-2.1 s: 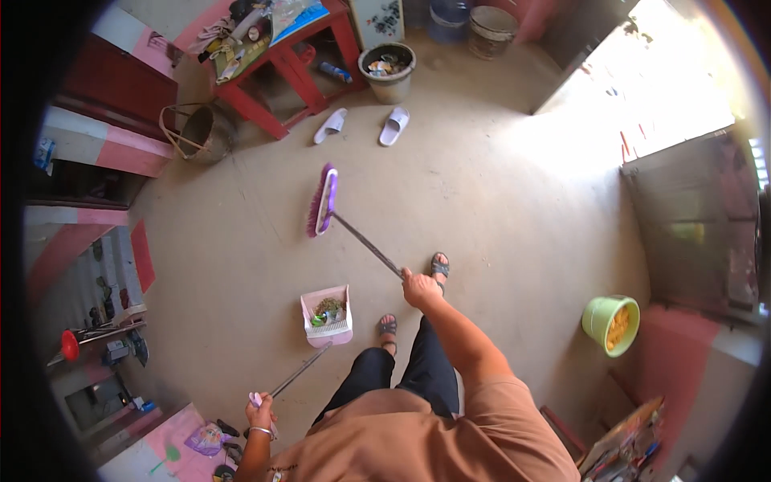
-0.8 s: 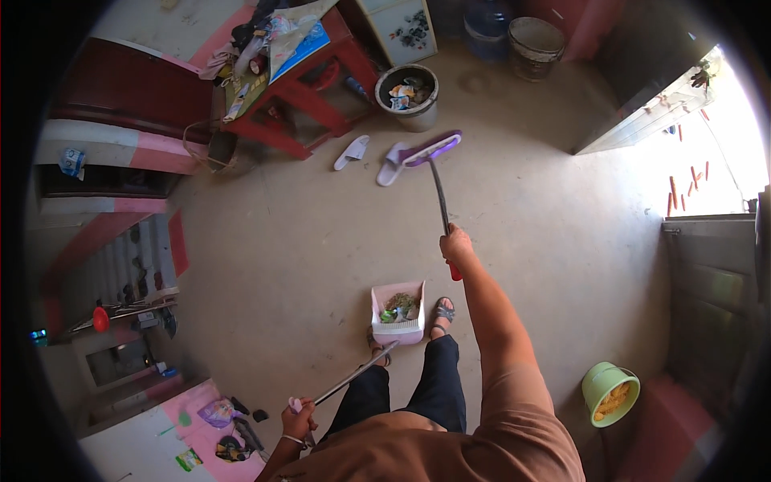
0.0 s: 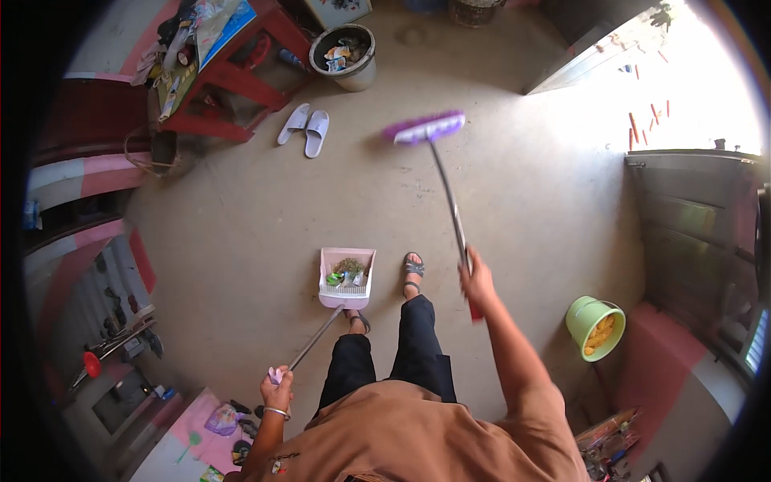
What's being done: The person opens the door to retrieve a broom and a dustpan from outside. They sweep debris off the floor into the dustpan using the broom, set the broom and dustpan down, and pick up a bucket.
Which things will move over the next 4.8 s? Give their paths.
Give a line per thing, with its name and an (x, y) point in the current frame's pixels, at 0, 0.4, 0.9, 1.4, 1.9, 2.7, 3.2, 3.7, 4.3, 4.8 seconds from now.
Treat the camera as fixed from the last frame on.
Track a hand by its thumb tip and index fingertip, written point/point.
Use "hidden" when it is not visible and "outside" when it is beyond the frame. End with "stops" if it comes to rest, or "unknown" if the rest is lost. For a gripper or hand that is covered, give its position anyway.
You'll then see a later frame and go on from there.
purple broom with metal handle: (438, 161) (470, 141) (487, 281) (457, 230) (460, 312) (424, 334) (455, 384) (387, 363) (411, 347) (404, 383)
pink long-handled dustpan: (347, 278) (368, 255) (389, 266) (355, 287) (339, 313) (405, 325) (395, 334) (379, 333) (365, 334) (349, 334)
left hand: (289, 374)/(286, 370) (288, 370)/(284, 365) (289, 337)/(286, 331) (267, 358)/(265, 352) (275, 366)/(273, 359) (339, 334)/(338, 327) (313, 338)/(314, 332) (320, 338)/(320, 330) (310, 342)/(309, 334) (281, 344)/(282, 337)
right hand: (462, 264)/(469, 247) (472, 221)/(478, 208) (467, 376)/(475, 364) (444, 300)/(448, 293) (447, 398)/(447, 400) (413, 397)/(420, 390) (413, 428)/(429, 419) (370, 425)/(385, 411) (392, 391)/(401, 384) (373, 423)/(389, 414)

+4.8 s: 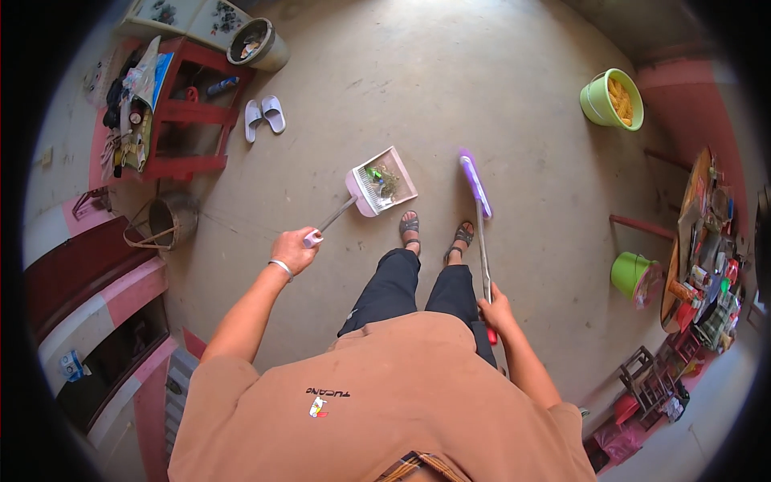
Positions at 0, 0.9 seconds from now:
purple broom with metal handle: (481, 225) (446, 59)
pink long-handled dustpan: (381, 183) (355, 146)
left hand: (321, 241)/(318, 235) (327, 213)/(320, 210)
right hand: (483, 298)/(493, 275) (471, 117)/(471, 113)

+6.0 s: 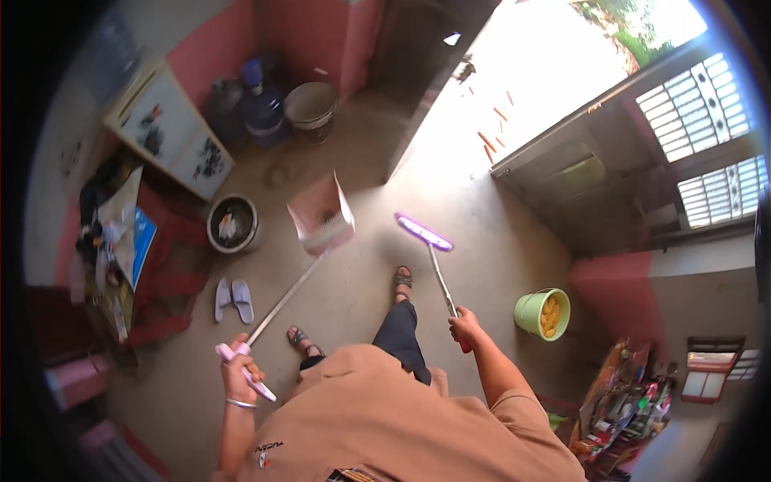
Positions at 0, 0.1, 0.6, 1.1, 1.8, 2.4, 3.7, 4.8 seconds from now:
purple broom with metal handle: (434, 259) (452, 231) (478, 159) (460, 234) (445, 261) (432, 282) (360, 188) (347, 244)
pink long-handled dustpan: (322, 217) (349, 229) (387, 259) (388, 245) (382, 249) (327, 291) (312, 267) (292, 290)
left hand: (245, 362)/(242, 340) (281, 345)/(278, 327) (335, 331)/(326, 324) (336, 305)/(327, 295) (317, 319)/(313, 308) (283, 369)/(284, 358) (323, 365)/(317, 358) (322, 370)/(316, 364)
right hand: (449, 324)/(453, 308) (458, 292)/(463, 281) (473, 195)/(472, 193) (495, 306)/(493, 299) (455, 325)/(458, 314) (416, 324)/(419, 321) (403, 244)/(403, 231) (431, 249)/(420, 241)

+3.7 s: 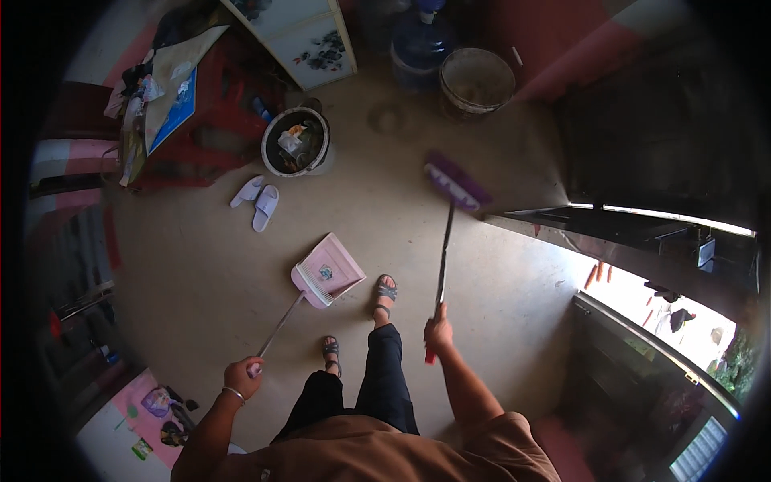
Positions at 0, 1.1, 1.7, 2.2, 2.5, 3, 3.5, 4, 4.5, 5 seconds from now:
purple broom with metal handle: (449, 223) (384, 272) (302, 262) (266, 260) (229, 256) (291, 310) (303, 316) (365, 311) (306, 358) (297, 297)
pink long-handled dustpan: (326, 271) (286, 285) (246, 337) (235, 355) (239, 355) (235, 362) (232, 359) (255, 354) (267, 352) (249, 349)
left hand: (260, 373)/(260, 362) (258, 372)/(257, 363) (246, 421)/(244, 412) (252, 426)/(250, 418) (259, 432)/(257, 424) (258, 431)/(256, 422) (240, 419)/(240, 413) (235, 402)/(237, 396) (244, 390)/(245, 383) (250, 399)/(250, 391)
right hand: (432, 320)/(446, 304) (444, 361)/(445, 340) (359, 332)/(357, 309) (319, 318)/(318, 300) (281, 301)/(279, 285) (365, 373)/(362, 356) (374, 366)/(370, 349) (401, 392)/(409, 376) (352, 425)/(355, 403) (343, 361)/(343, 340)

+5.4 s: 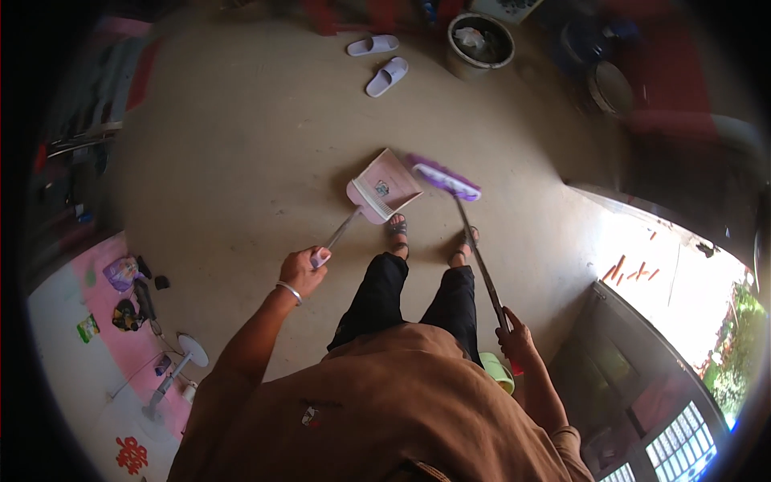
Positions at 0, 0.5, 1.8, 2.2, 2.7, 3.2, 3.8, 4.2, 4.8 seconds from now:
purple broom with metal handle: (464, 219) (467, 245) (363, 186) (321, 237) (394, 254) (529, 296) (419, 282) (380, 198) (312, 208)
pink long-handled dustpan: (383, 187) (395, 202) (270, 252) (261, 251) (294, 250) (400, 242) (380, 235) (271, 210) (245, 190)
left hand: (323, 264)/(325, 256) (331, 253)/(335, 246) (254, 324)/(255, 315) (247, 297)/(248, 293) (248, 308)/(251, 300) (319, 291)/(325, 282) (333, 281)/(336, 272) (259, 262)/(259, 255) (234, 233)/(235, 229)
right hand: (500, 329)/(506, 307) (466, 312)/(469, 303) (409, 253)/(413, 235) (362, 293)/(364, 281) (432, 350)/(441, 334) (505, 323)/(506, 327) (450, 371)/(456, 345) (410, 279)/(420, 250) (370, 307)/(377, 274)

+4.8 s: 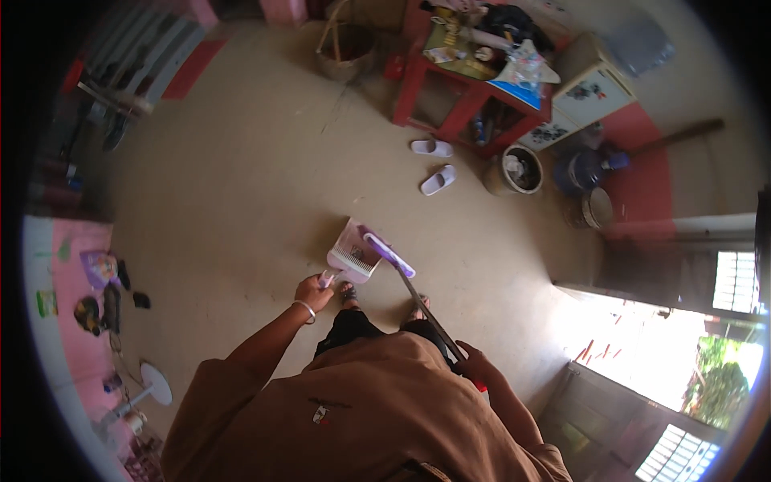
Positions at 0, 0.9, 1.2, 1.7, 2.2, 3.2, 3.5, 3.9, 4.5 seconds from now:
purple broom with metal handle: (407, 282) (497, 314) (510, 297) (502, 247) (485, 219) (535, 295) (562, 268) (585, 222) (590, 173)
pink long-handled dustpan: (354, 251) (569, 208) (596, 176) (565, 145) (571, 145) (602, 251) (602, 222) (603, 176) (610, 181)
left hand: (331, 287)/(329, 283) (496, 212)/(491, 204) (512, 165)/(512, 162) (476, 170)/(470, 173) (467, 163)/(477, 164) (598, 209)/(600, 205) (606, 196)/(608, 194) (605, 157)/(604, 155) (570, 173)/(564, 169)
right hand: (457, 365)/(457, 341) (503, 353)/(500, 360) (514, 322)/(507, 327) (534, 299)/(525, 304) (534, 287)/(522, 290) (539, 324)/(533, 322) (574, 289)/(568, 287) (610, 225)/(606, 223) (609, 238)/(603, 240)

